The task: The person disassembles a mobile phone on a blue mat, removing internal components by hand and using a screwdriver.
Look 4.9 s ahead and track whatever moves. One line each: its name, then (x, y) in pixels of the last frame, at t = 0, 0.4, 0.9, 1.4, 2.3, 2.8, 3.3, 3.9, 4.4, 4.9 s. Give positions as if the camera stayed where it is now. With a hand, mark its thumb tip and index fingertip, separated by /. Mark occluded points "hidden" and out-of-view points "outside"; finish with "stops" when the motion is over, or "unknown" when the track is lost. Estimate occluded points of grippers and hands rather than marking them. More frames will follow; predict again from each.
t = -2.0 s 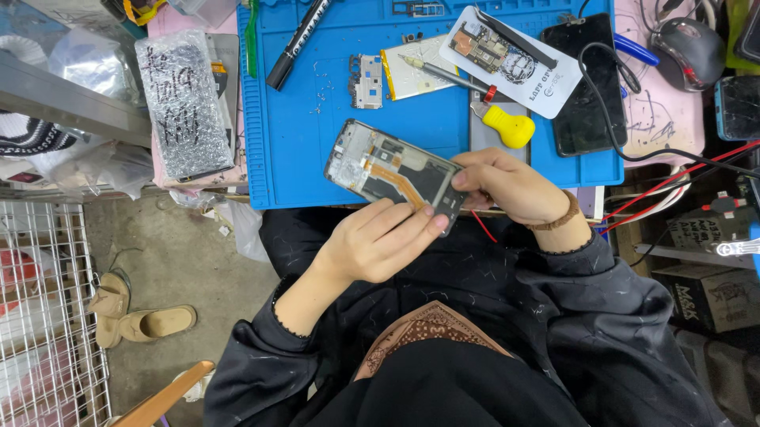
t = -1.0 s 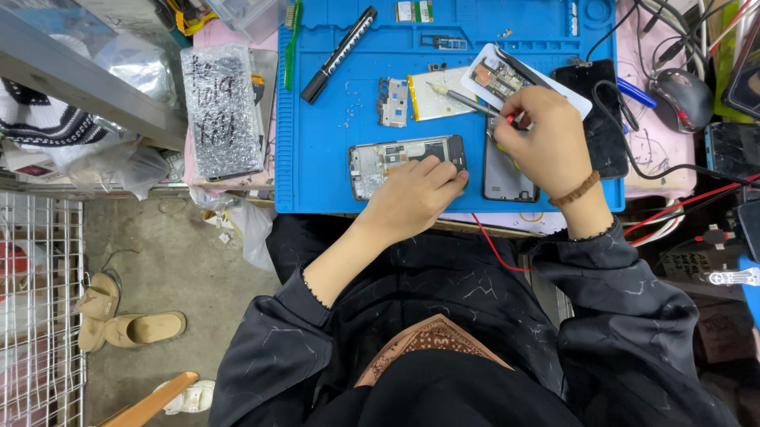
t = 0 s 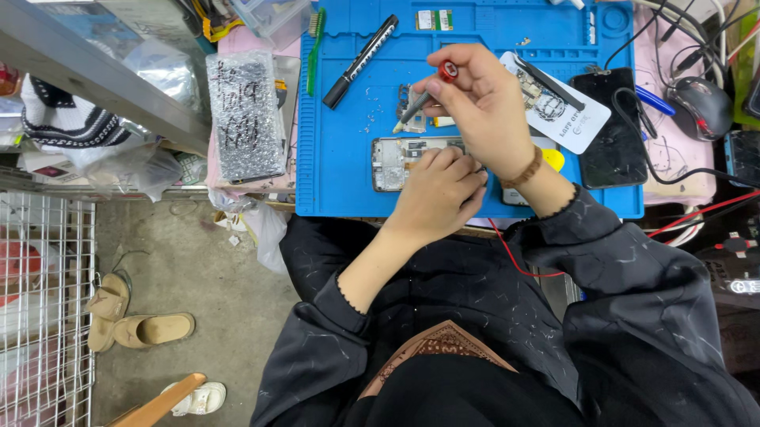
red-capped precision screwdriver: (424, 98) (419, 96) (542, 117) (534, 122) (531, 126) (501, 129) (506, 112) (504, 127) (512, 111) (510, 126)
left hand: (483, 191)/(483, 179) (484, 191)/(480, 182) (481, 187)/(485, 175) (480, 189)/(485, 174) (479, 188)/(483, 174) (475, 196)/(484, 170) (480, 222)/(486, 164) (464, 210)/(487, 170) (468, 211)/(487, 170) (469, 205)/(484, 170)
right hand: (436, 84)/(434, 62) (431, 78)/(430, 57) (577, 90)/(570, 77) (567, 98)/(563, 85) (548, 110)/(549, 92) (488, 129)/(508, 107) (509, 132)/(528, 100) (485, 129)/(520, 98) (516, 132)/(539, 99) (509, 144)/(529, 110)

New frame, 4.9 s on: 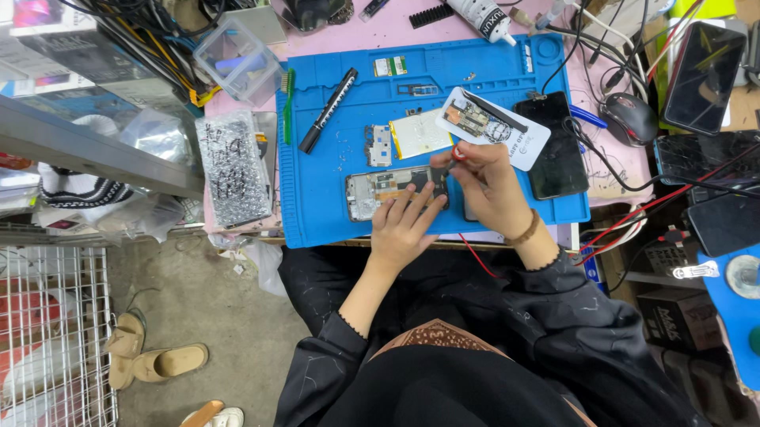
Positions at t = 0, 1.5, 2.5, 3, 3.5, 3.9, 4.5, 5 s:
red-capped precision screwdriver: (452, 161) (458, 148) (402, 142) (382, 124) (400, 117) (491, 133) (484, 134) (498, 132)
left hand: (433, 226)/(441, 196) (436, 224)/(441, 193) (377, 184)/(368, 171) (328, 172)/(322, 159) (327, 173)/(324, 163) (409, 194)/(406, 178) (457, 209)/(448, 180) (457, 214)/(451, 177)
right hand: (453, 177)/(462, 152) (455, 170)/(473, 132) (399, 151)/(428, 107) (378, 129)/(403, 93) (400, 122)/(431, 85) (492, 128)/(524, 96) (483, 132)/(514, 102) (502, 130)/(532, 98)

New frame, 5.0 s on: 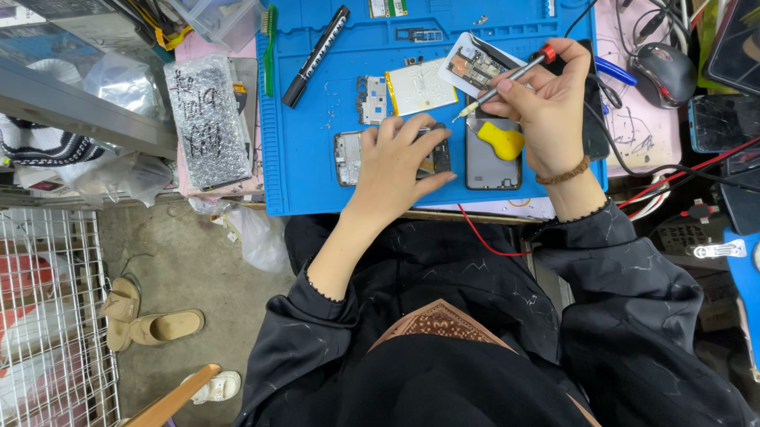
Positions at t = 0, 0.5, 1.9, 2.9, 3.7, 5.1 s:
red-capped precision screwdriver: (503, 84) (487, 97) (485, 100) (486, 102) (460, 118) (454, 111)
left hand: (452, 179)/(446, 136) (449, 178)/(437, 129) (449, 178)/(435, 129) (450, 179)/(436, 131) (447, 178)/(436, 131) (446, 133)/(451, 119)
right hand: (508, 82)/(545, 42) (486, 94)/(523, 56) (485, 106)/(517, 59) (484, 107)/(516, 66) (449, 133)/(455, 105) (457, 121)/(458, 102)

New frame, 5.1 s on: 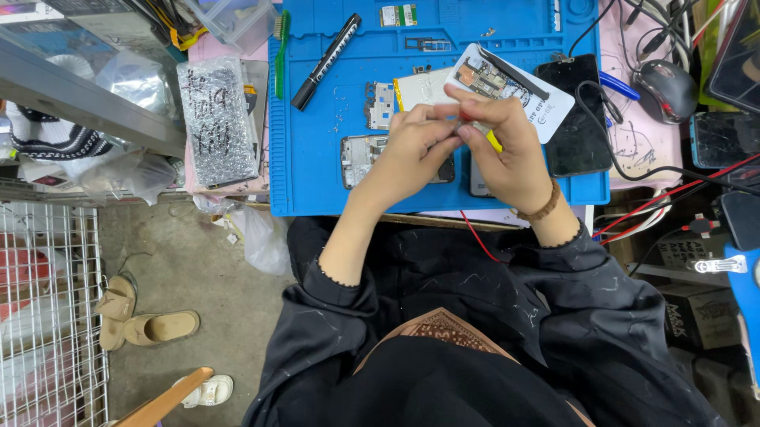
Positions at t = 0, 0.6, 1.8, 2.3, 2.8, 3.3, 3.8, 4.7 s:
red-capped precision screwdriver: (464, 123) (461, 123) (458, 117) (390, 53) (382, 62) (456, 65) (481, 108) (493, 133)
left hand: (455, 145)/(460, 131) (456, 171)/(450, 136) (452, 185)/(442, 153) (451, 188)/(441, 157) (452, 188)/(440, 161) (449, 185)/(439, 155) (436, 157)/(426, 145) (444, 174)/(445, 166)
right hand: (467, 134)/(469, 115) (462, 135)/(468, 107) (452, 131)/(465, 80) (386, 63)/(413, 10) (377, 68)/(403, 16) (450, 72)/(489, 18) (480, 112)/(515, 63) (489, 140)/(523, 89)

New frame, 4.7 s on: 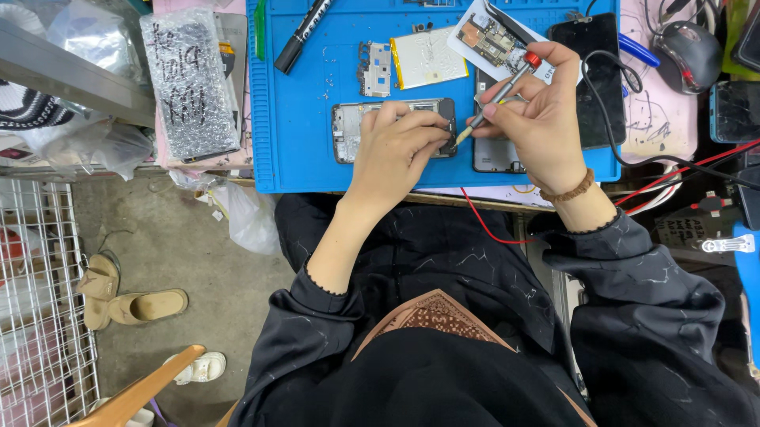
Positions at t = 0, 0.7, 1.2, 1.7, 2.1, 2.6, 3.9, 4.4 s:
red-capped precision screwdriver: (495, 101) (490, 105) (489, 104) (489, 106) (492, 105) (491, 107) (464, 146) (475, 131)
right hand: (490, 108)/(530, 51) (485, 113)/(522, 56) (483, 111)/(520, 54) (483, 114)/(525, 62) (484, 112)/(527, 62) (483, 113)/(525, 62) (466, 156)/(475, 132) (455, 139)/(477, 102)

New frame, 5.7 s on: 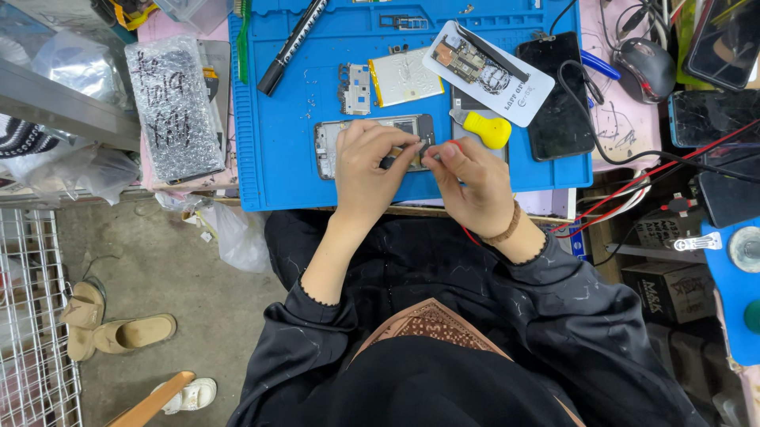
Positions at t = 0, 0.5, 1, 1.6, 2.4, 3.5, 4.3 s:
red-capped precision screwdriver: (437, 154) (485, 124) (478, 125) (471, 132) (479, 122) (438, 126) (447, 119)
left hand: (418, 149)/(413, 142) (422, 151)/(413, 146) (423, 152)/(412, 149) (425, 151)/(413, 143) (431, 173)/(430, 156) (427, 173)/(424, 152) (390, 136)/(390, 117)
right hand: (430, 159)/(441, 133) (480, 125)/(530, 104) (475, 122)/(524, 103) (463, 132)/(513, 113) (470, 128)/(509, 99) (444, 131)/(448, 107) (449, 133)/(460, 98)

